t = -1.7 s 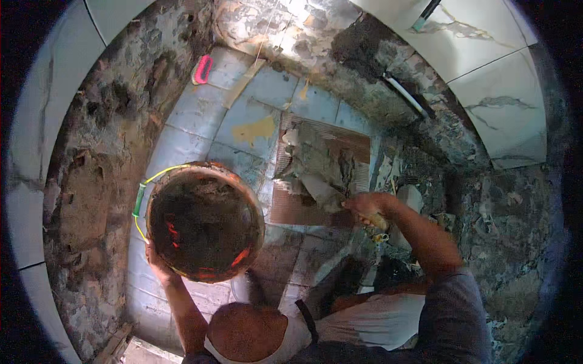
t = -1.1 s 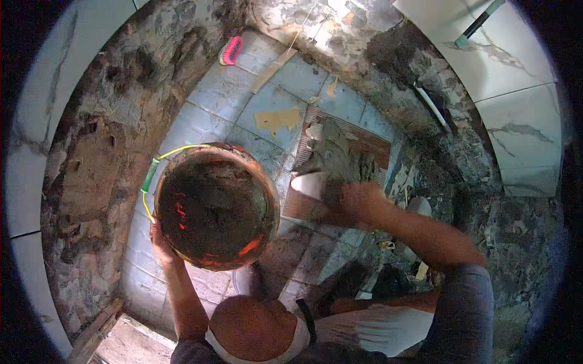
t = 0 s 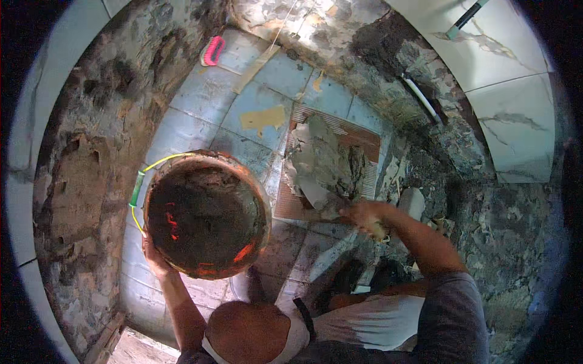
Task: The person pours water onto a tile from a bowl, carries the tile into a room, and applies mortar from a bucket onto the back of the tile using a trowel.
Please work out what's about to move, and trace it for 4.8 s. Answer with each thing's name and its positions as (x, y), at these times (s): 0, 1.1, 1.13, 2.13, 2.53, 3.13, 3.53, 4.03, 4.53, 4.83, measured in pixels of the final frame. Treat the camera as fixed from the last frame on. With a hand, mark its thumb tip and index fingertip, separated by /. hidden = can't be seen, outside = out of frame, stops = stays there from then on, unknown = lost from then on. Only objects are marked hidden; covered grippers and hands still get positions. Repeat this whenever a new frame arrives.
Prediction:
orange mortar bucket with yellow and green handle: (207, 214) (199, 214) (198, 213) (182, 218) (190, 213) (205, 213) (215, 219) (224, 217) (234, 220) (236, 219)
pointed metal trowel with wooden handle: (321, 197) (377, 181) (376, 179) (370, 162) (374, 160) (223, 178) (238, 159) (263, 186) (266, 222) (243, 239)
left hand: (144, 230)/(153, 214) (136, 230)/(150, 212) (137, 229)/(151, 212) (134, 233)/(147, 216) (138, 232)/(149, 214) (149, 228)/(156, 214) (176, 220)/(176, 204) (200, 209)/(192, 187) (212, 220)/(211, 208) (207, 221)/(203, 199)
right hand: (354, 217)/(356, 218) (392, 205)/(390, 211) (393, 203)/(393, 204) (384, 174)/(389, 177) (388, 176)/(393, 180) (310, 222)/(310, 199) (272, 177)/(265, 164) (337, 202)/(325, 183) (286, 245)/(282, 240) (264, 274)/(260, 271)

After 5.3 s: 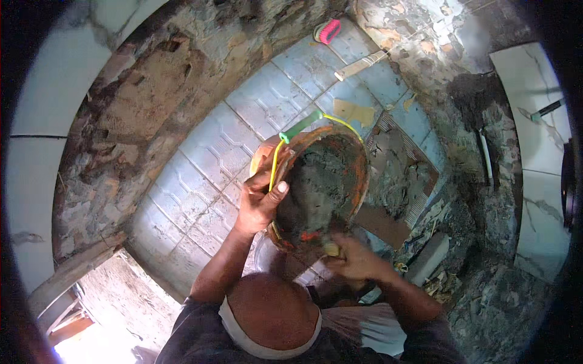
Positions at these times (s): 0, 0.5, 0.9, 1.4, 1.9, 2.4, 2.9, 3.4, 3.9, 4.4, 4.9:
orange mortar bucket with yellow and green handle: (314, 188) (304, 185) (308, 186) (311, 185) (285, 176) (279, 176) (273, 176) (264, 170) (249, 167) stops
pointed metal trowel with wooden handle: (314, 209) (337, 186) (315, 210) (297, 217) (360, 224) (431, 227) (423, 226) (395, 227) (412, 219) (419, 208) (410, 227)
left hand: (287, 184)/(282, 156) (270, 178)/(267, 156) (274, 183)/(277, 168) (260, 187)/(262, 178) (212, 172)/(226, 161) (204, 168)/(222, 159) (201, 167)/(219, 159) (200, 161)/(216, 153) (190, 160)/(207, 152) (190, 161)/(208, 151) (186, 160)/(201, 152)
right hand: (332, 257)/(328, 241) (384, 237)/(386, 215) (324, 246)/(325, 229) (309, 270)/(307, 255) (363, 290)/(360, 274) (401, 249)/(413, 249) (406, 256)/(411, 254) (402, 259)/(402, 256) (416, 248)/(416, 244) (427, 239)/(427, 235) (420, 247)/(420, 250)

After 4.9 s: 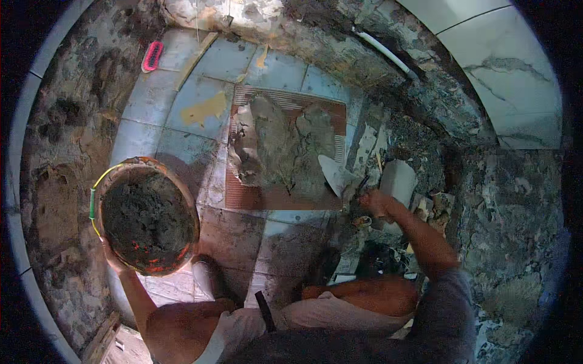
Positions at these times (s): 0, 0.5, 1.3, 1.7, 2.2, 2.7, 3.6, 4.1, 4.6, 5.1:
orange mortar bucket with yellow and green handle: (148, 216) (153, 214) (156, 213) (156, 214) (156, 213) (156, 213) (163, 210) (160, 214) (159, 212) (170, 210)
pointed metal trowel with wooden handle: (339, 178) (322, 184) (322, 190) (333, 194) (313, 143) (326, 133) (350, 149) (145, 166) (181, 202) (154, 247)
left hand: (102, 238)/(112, 225) (104, 236)/(114, 221) (107, 234)/(117, 220) (106, 237)/(115, 224) (106, 235)/(115, 221) (108, 236)/(116, 222) (116, 235)/(122, 226) (123, 223)/(126, 205) (113, 222)/(126, 209) (114, 212)/(130, 208)
right hand: (362, 195)/(368, 196) (347, 215)/(341, 213) (361, 219)/(362, 208) (367, 214)/(372, 203) (343, 163)/(350, 154) (353, 151)/(358, 151) (378, 184)/(381, 170) (174, 180)/(178, 174) (234, 220)/(232, 201) (187, 262)/(184, 246)

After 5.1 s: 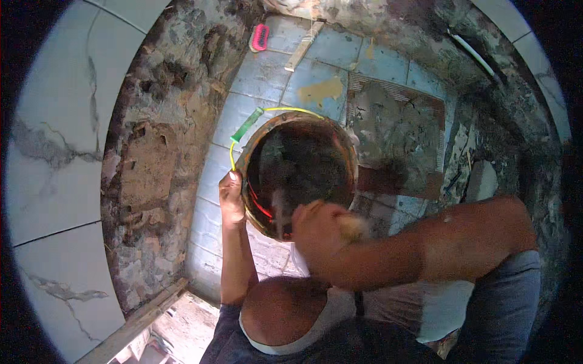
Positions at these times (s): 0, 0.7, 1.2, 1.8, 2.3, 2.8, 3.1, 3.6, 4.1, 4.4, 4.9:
orange mortar bucket with yellow and green handle: (299, 176) (300, 179) (306, 183) (291, 179) (282, 181) (281, 181) (277, 182) (277, 182) (274, 184) (267, 183) (261, 186)
pointed metal trowel with wooden handle: (280, 209) (322, 191) (304, 213) (308, 190) (429, 163) (441, 120) (427, 132) (436, 126) (422, 127) (428, 128) (420, 172)
left hand: (234, 172)/(251, 171) (252, 184)/(254, 170) (264, 198)/(270, 192) (229, 195)/(237, 194) (216, 195)/(229, 186) (215, 196)/(227, 186) (211, 197)/(223, 186) (211, 198)/(222, 185) (210, 196)/(221, 187) (206, 198)/(217, 187) (205, 201)/(216, 188)
right hand: (315, 227)/(314, 211) (368, 216)/(362, 200) (328, 240)/(325, 239) (355, 245)/(345, 239) (445, 194)/(448, 183) (458, 161)/(463, 153) (454, 159)/(458, 152) (456, 150)/(461, 147) (453, 148)/(459, 157) (451, 145)/(457, 157) (443, 165)/(451, 176)

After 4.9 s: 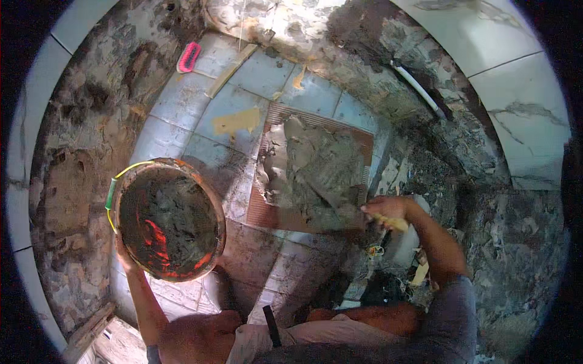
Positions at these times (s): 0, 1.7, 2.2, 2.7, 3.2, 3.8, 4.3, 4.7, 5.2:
pointed metal trowel with wooden handle: (335, 212) (346, 202) (359, 173) (363, 200) (192, 222) (200, 220) (218, 231) (289, 248) (217, 220)
right hand: (362, 206)/(372, 216) (378, 226)/(382, 220) (372, 194)/(379, 196) (389, 231)/(389, 224) (262, 269)/(260, 243) (254, 253)/(258, 236) (262, 233)/(257, 219) (322, 248)/(316, 233) (259, 261)/(264, 260)

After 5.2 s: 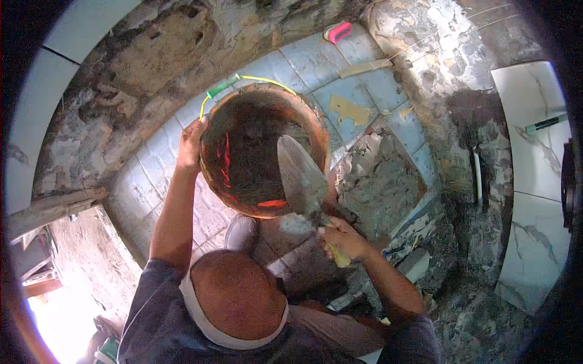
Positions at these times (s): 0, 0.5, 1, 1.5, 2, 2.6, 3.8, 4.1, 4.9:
orange mortar bucket with yellow and green handle: (264, 151) (260, 151) (262, 151) (273, 156) (300, 168) (304, 170) (290, 159) (268, 152) (237, 138)
pointed metal trowel with wooden handle: (302, 177) (325, 199) (293, 215) (360, 180) (347, 197) (312, 217) (283, 192) (338, 218) (393, 242)
left hand: (204, 118)/(215, 122) (199, 120)/(209, 125) (202, 118)/(213, 123) (224, 126)/(234, 122) (299, 155)/(301, 135) (294, 156)/(297, 139) (236, 126)/(243, 121) (206, 121)/(212, 118) (164, 121)/(173, 117)
right hand: (321, 231)/(320, 233) (341, 241)/(350, 227) (330, 223)/(330, 210) (400, 243)/(410, 228) (390, 232)/(389, 223) (346, 258)/(349, 248) (310, 262)/(310, 244) (356, 282)/(359, 265) (382, 293)/(385, 287)

